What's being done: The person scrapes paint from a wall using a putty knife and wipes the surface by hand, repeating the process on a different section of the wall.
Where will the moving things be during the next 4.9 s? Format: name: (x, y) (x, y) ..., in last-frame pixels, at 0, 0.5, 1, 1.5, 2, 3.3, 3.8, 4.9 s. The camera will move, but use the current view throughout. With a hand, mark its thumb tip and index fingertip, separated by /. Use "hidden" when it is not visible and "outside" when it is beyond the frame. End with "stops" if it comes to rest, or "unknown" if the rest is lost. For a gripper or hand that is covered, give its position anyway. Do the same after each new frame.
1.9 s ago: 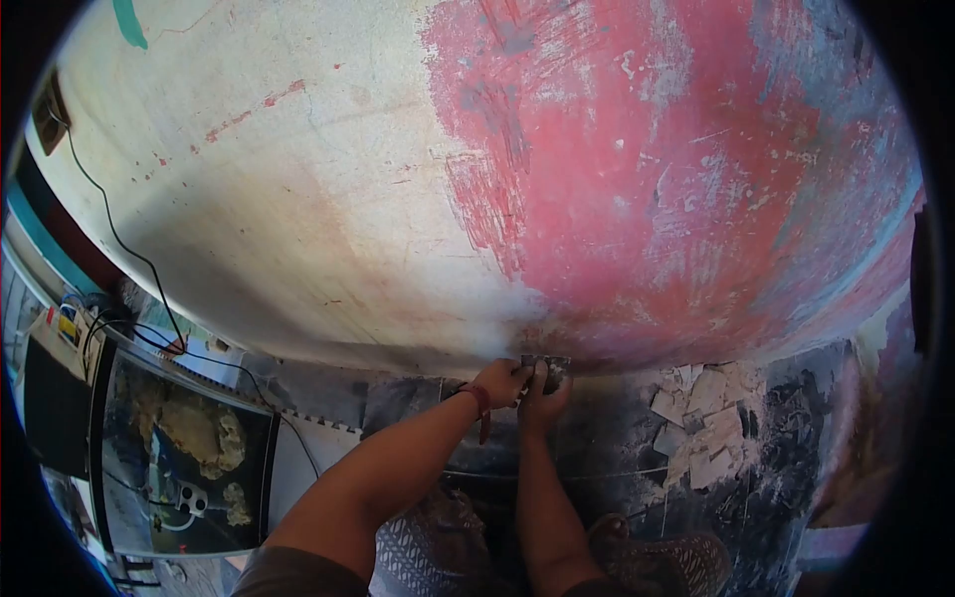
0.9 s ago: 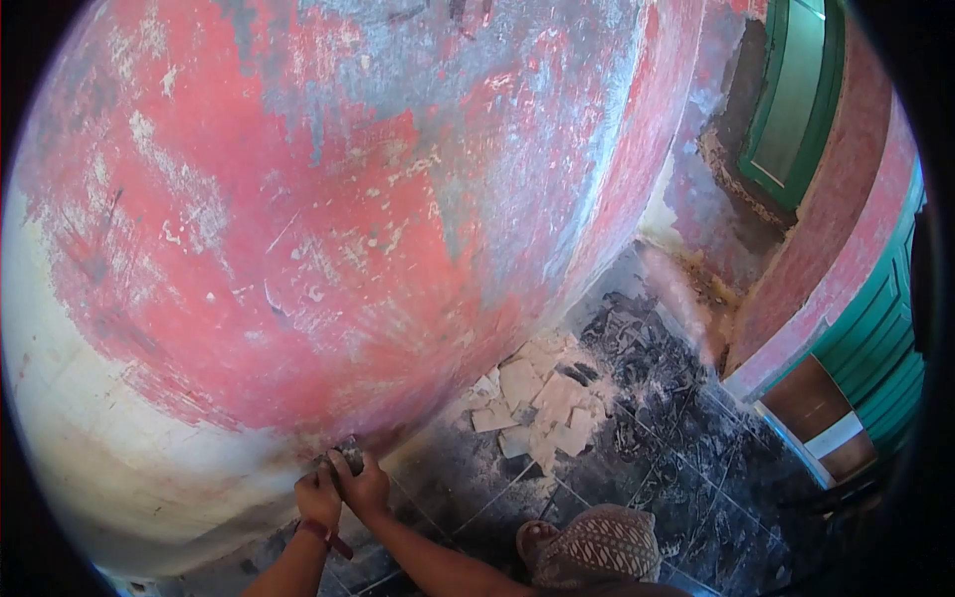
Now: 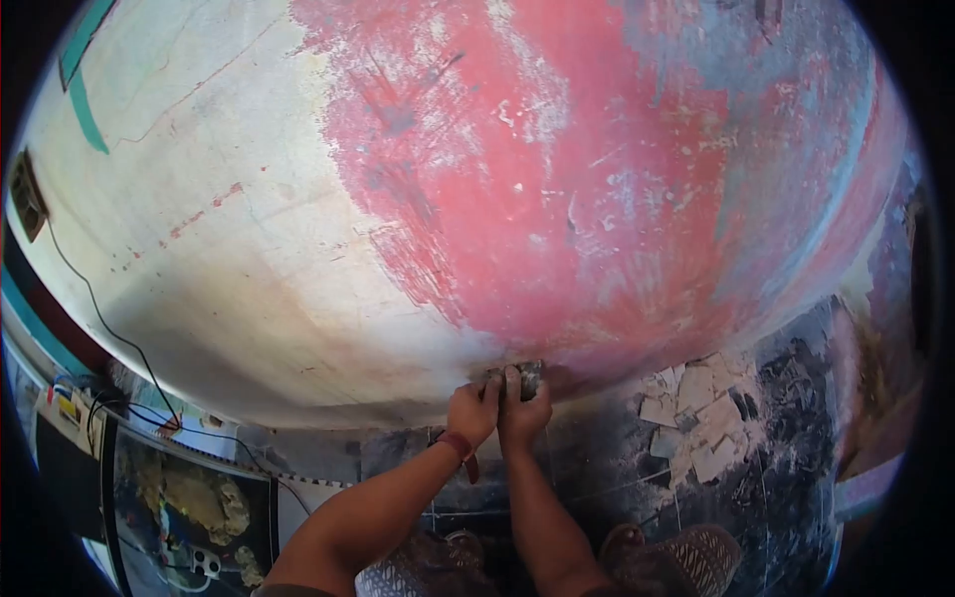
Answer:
metal putty knife: (521, 384) (501, 367) (500, 375) (500, 377) (498, 381) (571, 369) (612, 380) (602, 383)
left hand: (497, 374)/(490, 392) (478, 359)/(482, 374) (479, 371)/(479, 390) (476, 371)/(475, 385) (480, 371)/(473, 386) (518, 352)/(510, 348) (508, 240)/(444, 171) (514, 333)/(523, 275)
right hand: (509, 366)/(523, 369) (490, 353)/(505, 357) (493, 364)/(503, 368) (489, 364)/(501, 369) (490, 366)/(504, 372) (579, 358)/(577, 358) (617, 372)/(615, 375) (602, 373)/(598, 376)

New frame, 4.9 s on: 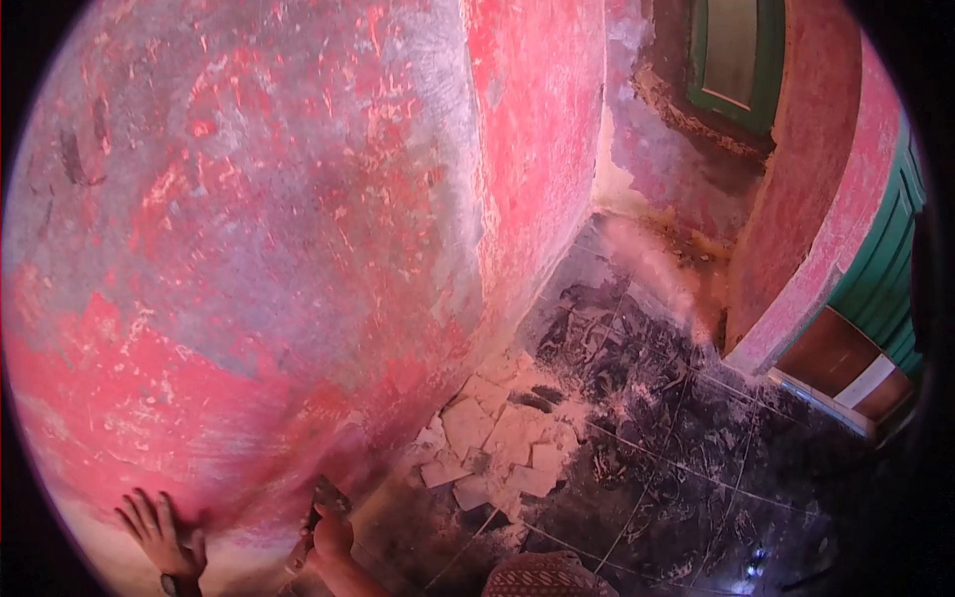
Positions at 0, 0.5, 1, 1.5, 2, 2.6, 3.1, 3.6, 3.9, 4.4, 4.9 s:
metal putty knife: (321, 510) (299, 533) (307, 530) (291, 553) hidden (57, 438) hidden (82, 369) (68, 384) (86, 368) hidden
right hand: (315, 503)/(313, 507) (290, 531)/(299, 534) (292, 526)/(310, 531) (269, 553)/(301, 535) unknown

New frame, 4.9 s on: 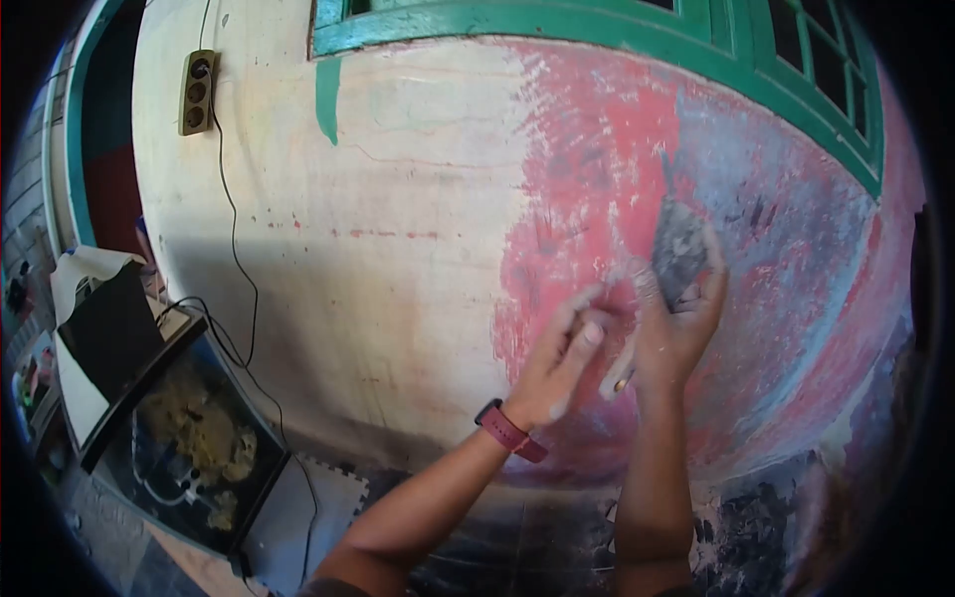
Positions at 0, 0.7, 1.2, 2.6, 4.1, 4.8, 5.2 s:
metal putty knife: (667, 276) (516, 257) (515, 270) (524, 258) (540, 276) (531, 233) (530, 236)
left hand: (593, 328)/(594, 290) (497, 296)/(529, 293) (494, 320)/(522, 315) (515, 302)/(535, 285) (516, 306)/(554, 309) (525, 293)/(556, 326) (525, 296)/(548, 335)
right hand: (640, 264)/(706, 226) (488, 258)/(521, 211) (501, 269)/(509, 230) (502, 259)/(515, 213) (516, 265)/(535, 233) (501, 223)/(517, 190) (496, 223)/(515, 195)

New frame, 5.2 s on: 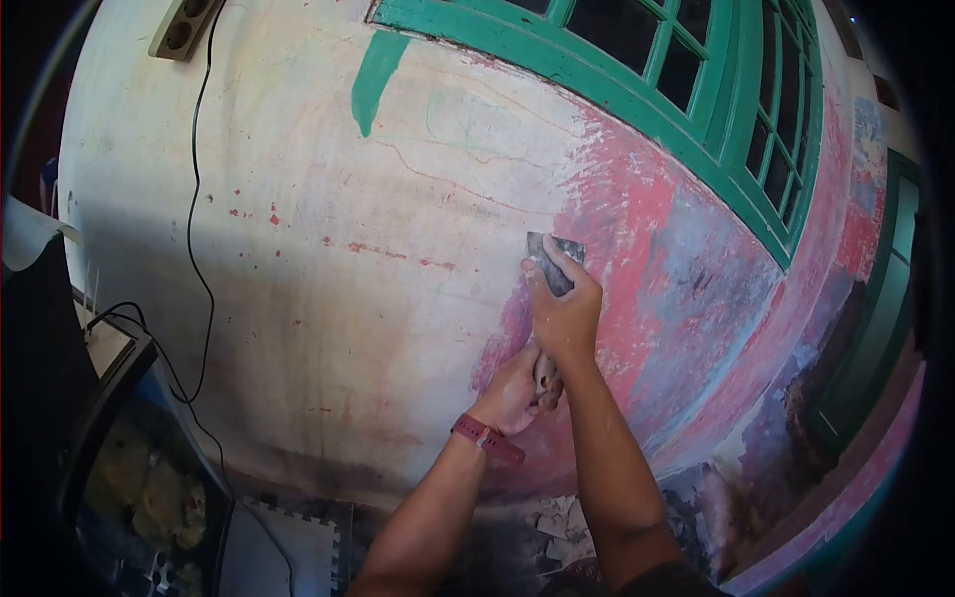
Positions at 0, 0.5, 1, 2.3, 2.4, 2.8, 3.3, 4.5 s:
metal putty knife: (554, 284) (550, 302) (549, 308) (540, 314) (540, 313) (543, 310) (552, 307) (555, 268)
left hand: (532, 336)/(556, 372) (540, 349)/(555, 388) (541, 354)/(550, 394) (510, 371)/(533, 360) (509, 372)/(532, 358) (520, 369)/(533, 346) (542, 382)/(556, 367) (540, 360)/(558, 353)
right hand: (532, 268)/(546, 244) (528, 288)/(544, 267) (528, 289)/(543, 267) (527, 315)/(542, 273) (525, 313)/(542, 274) (529, 307)/(549, 276) (539, 299)/(551, 269) (541, 271)/(551, 241)

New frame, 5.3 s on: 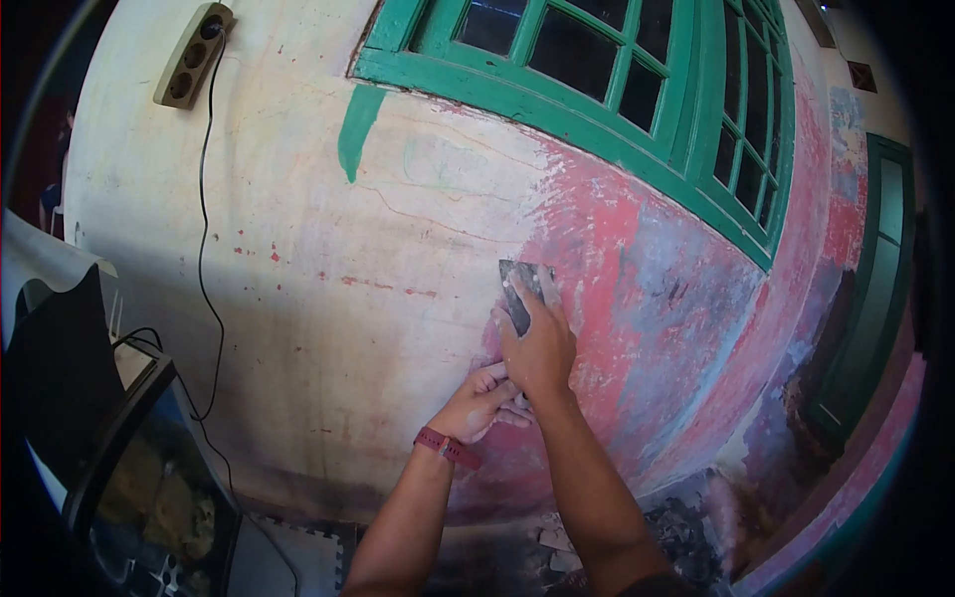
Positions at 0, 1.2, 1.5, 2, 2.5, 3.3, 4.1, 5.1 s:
metal putty knife: (518, 307) (516, 291) (521, 272) (524, 286) (524, 278) (525, 281) (518, 264) (523, 255)
left hand: (518, 383)/(534, 374) (520, 399)/(536, 364) (528, 387)/(540, 352) (532, 391)/(546, 355) (535, 389)/(547, 355) (532, 390)/(545, 358) (524, 372)/(534, 342) (532, 369)/(539, 339)
right hand: (505, 311)/(518, 280) (509, 297)/(511, 270) (514, 279)/(513, 254) (518, 286)/(523, 262) (518, 286)/(519, 260) (518, 288)/(515, 262) (506, 271)/(507, 242) (516, 266)/(517, 240)

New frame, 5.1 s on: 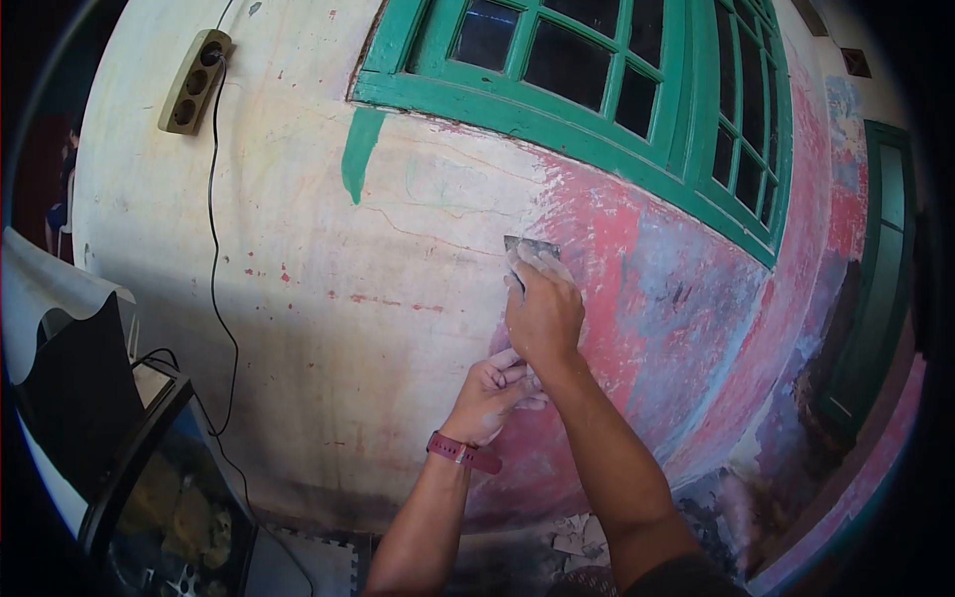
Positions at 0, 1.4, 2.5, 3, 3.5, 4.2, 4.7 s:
metal putty knife: (525, 269) (533, 246) (539, 313) (499, 313) (500, 201) (549, 262) (538, 361)
left hand: (537, 378)/(544, 349) (544, 358)/(543, 322) (525, 378)/(513, 327) (504, 328)/(487, 309) (508, 214)/(499, 205) (560, 256)/(550, 274) (537, 388)/(523, 371)
right hand: (518, 279)/(518, 254) (525, 252)/(526, 232) (532, 318)/(543, 297) (613, 336)/(599, 323) (639, 336)/(619, 330) (617, 341)/(601, 335) (547, 359)/(553, 334)

